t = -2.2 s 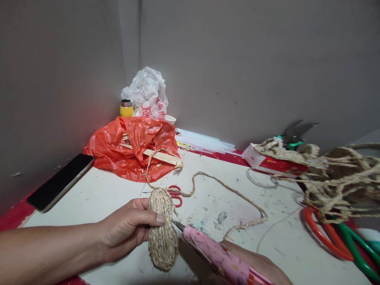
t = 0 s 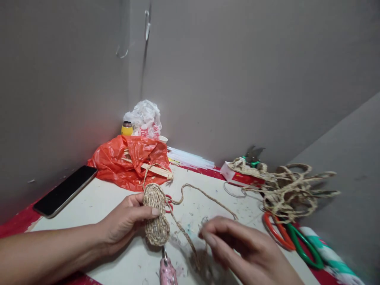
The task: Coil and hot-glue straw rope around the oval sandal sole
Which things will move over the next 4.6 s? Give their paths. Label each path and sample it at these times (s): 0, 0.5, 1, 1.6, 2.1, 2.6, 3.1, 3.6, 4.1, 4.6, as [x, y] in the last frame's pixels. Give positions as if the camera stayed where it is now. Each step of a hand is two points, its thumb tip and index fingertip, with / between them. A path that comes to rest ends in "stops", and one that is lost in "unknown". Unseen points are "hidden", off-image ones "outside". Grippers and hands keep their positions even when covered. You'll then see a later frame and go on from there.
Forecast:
oval straw sandal sole: [156, 215] [158, 223] [158, 222] [158, 226] [159, 230] [159, 232] [159, 234] [159, 237] [160, 227] [160, 231]
loose strand of straw rope: [191, 244] [186, 260] [183, 259] [175, 260] [175, 264] [179, 268] [179, 269] [180, 271] [179, 263] [180, 266]
left hand: [161, 215]/[166, 209] [164, 222]/[168, 216] [165, 222]/[172, 214] [163, 224]/[177, 218] [165, 227]/[178, 222] [168, 231]/[177, 226] [169, 233]/[176, 227] [171, 236]/[174, 233] [169, 223]/[177, 225] [170, 230]/[179, 226]
right hand: [204, 232]/[202, 244] [169, 227]/[174, 234] [167, 226]/[172, 233] [166, 225]/[172, 226] [168, 228]/[173, 229] [169, 234]/[173, 233] [169, 236]/[172, 235] [168, 237]/[172, 237] [172, 222]/[174, 227] [171, 227]/[172, 231]

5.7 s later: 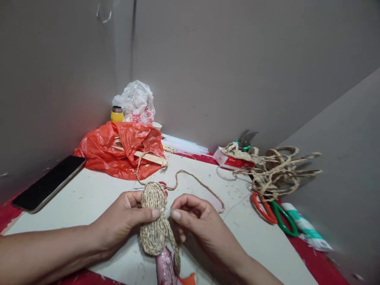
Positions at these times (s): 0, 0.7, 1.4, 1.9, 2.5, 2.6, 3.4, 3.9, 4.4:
oval straw sandal sole: [154, 219] [155, 222] [154, 218] [153, 217] [156, 208] [156, 208] [154, 208] [153, 212] [152, 213]
loose strand of straw rope: [176, 252] [178, 255] [177, 253] [176, 252] [181, 242] [181, 242] [181, 247] [192, 250] [194, 248]
left hand: [164, 214]/[171, 211] [168, 223]/[174, 217] [165, 218]/[168, 213] [165, 218]/[167, 211] [163, 216]/[168, 204] [162, 217]/[168, 203] [163, 218]/[164, 205] [163, 220]/[165, 216] [165, 220]/[162, 222]
right hand: [171, 213]/[175, 214] [166, 220]/[171, 216] [170, 208]/[173, 211] [170, 209]/[170, 215] [166, 216]/[174, 222] [170, 209]/[172, 219] [169, 216]/[175, 221] [171, 212]/[174, 219] [168, 215]/[178, 226]

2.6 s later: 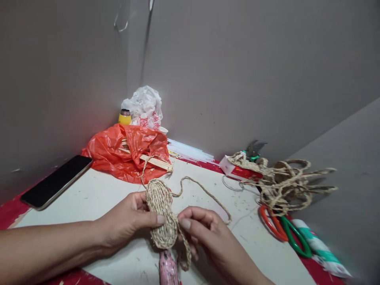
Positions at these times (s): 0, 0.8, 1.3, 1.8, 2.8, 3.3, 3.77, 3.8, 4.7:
oval straw sandal sole: [161, 215] [160, 214] [158, 218] [157, 219] [161, 216] hidden hidden hidden [254, 238]
loose strand of straw rope: [187, 252] [187, 257] [198, 262] [201, 260] [196, 273] hidden hidden hidden outside
left hand: [169, 225]/[174, 210] [170, 226]/[170, 212] [169, 227]/[170, 223] [171, 228]/[167, 230] [177, 252]/[183, 220] unknown
right hand: [176, 216]/[177, 227] [175, 224]/[180, 229] [177, 219]/[180, 227] [175, 223]/[183, 235] [183, 242]/[185, 228] unknown

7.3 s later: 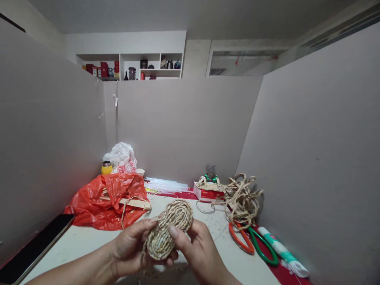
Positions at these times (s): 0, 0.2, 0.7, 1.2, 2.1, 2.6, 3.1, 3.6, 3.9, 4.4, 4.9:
oval straw sandal sole: [169, 229] [171, 225] [168, 217] [158, 203] [180, 255] [183, 279] [201, 261] [161, 228] [165, 230] [167, 228] [173, 222]
loose strand of straw rope: [151, 271] [155, 268] [177, 266] [184, 259] outside outside outside outside outside outside outside
left hand: [158, 220]/[176, 235] [159, 219]/[170, 228] [159, 216]/[167, 221] [150, 203]/[157, 205] [160, 235]/[177, 247] [163, 254]/[180, 274] [162, 251]/[172, 253] [165, 241]/[173, 233] [166, 229]/[172, 224] [172, 238]/[176, 226] [164, 222]/[167, 220]
right hand: [166, 229]/[166, 244] [171, 232]/[167, 231] [186, 224]/[185, 227] [182, 207]/[181, 215] outside/[162, 227] outside/[165, 249] outside/[185, 228] [162, 249]/[161, 225] [173, 234]/[169, 228] [173, 230]/[173, 232] [179, 224]/[178, 227]

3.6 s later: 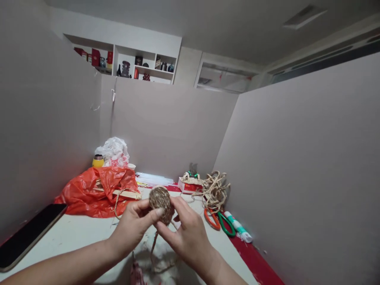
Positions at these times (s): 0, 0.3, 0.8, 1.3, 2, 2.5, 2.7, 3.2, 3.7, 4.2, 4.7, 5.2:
oval straw sandal sole: [161, 206] [163, 208] [164, 207] [168, 203] [167, 206] [170, 209] [170, 212] [171, 217] [171, 215] [171, 215] [170, 219] [171, 214]
loose strand of straw rope: [153, 249] [162, 264] [161, 259] [159, 263] [159, 266] [161, 265] [161, 264] [162, 264] [163, 258] [162, 259] [166, 258] [161, 262]
left hand: [166, 213]/[170, 208] [164, 206]/[168, 204] [168, 213]/[171, 206] [161, 203]/[163, 203] [163, 206]/[164, 206] [164, 211]/[164, 209] [164, 215]/[164, 212] [166, 219]/[162, 216] [166, 217]/[161, 217] [166, 218]/[161, 215] [167, 221]/[163, 218] [165, 215]/[161, 214]
right hand: [160, 222]/[160, 204] [170, 210]/[166, 207] [169, 208]/[168, 210] [173, 203]/[171, 207] [173, 205]/[171, 210] [171, 211]/[168, 209] [171, 211]/[165, 205] [170, 215]/[164, 209] [171, 215]/[165, 209] [170, 215]/[166, 209] [169, 219]/[163, 210] [171, 210]/[164, 207]

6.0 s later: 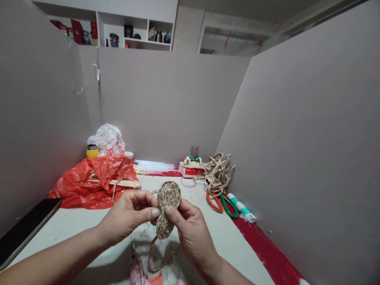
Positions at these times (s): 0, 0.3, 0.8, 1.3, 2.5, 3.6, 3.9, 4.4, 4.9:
oval straw sandal sole: [167, 209] [168, 200] [161, 200] [155, 200] [165, 214] [146, 181] [150, 191] [147, 198] [147, 198]
loose strand of straw rope: [154, 265] [149, 258] [149, 269] [148, 271] [171, 179] [162, 193] [172, 224] [170, 229] [168, 230]
left hand: [162, 215]/[157, 214] [157, 200]/[156, 195] [159, 204]/[152, 204] [158, 205]/[161, 200] [151, 214]/[163, 179] [149, 186]/[149, 191] [150, 195]/[147, 201] [157, 200]/[160, 200] [156, 200]/[160, 199]
right hand: [165, 208]/[161, 207] [168, 196]/[161, 193] [182, 189]/[165, 196] [163, 203]/[157, 204] [171, 192]/[168, 195] [163, 199]/[158, 206] [178, 188]/[174, 186] [158, 206]/[161, 215] [161, 209]/[162, 217]

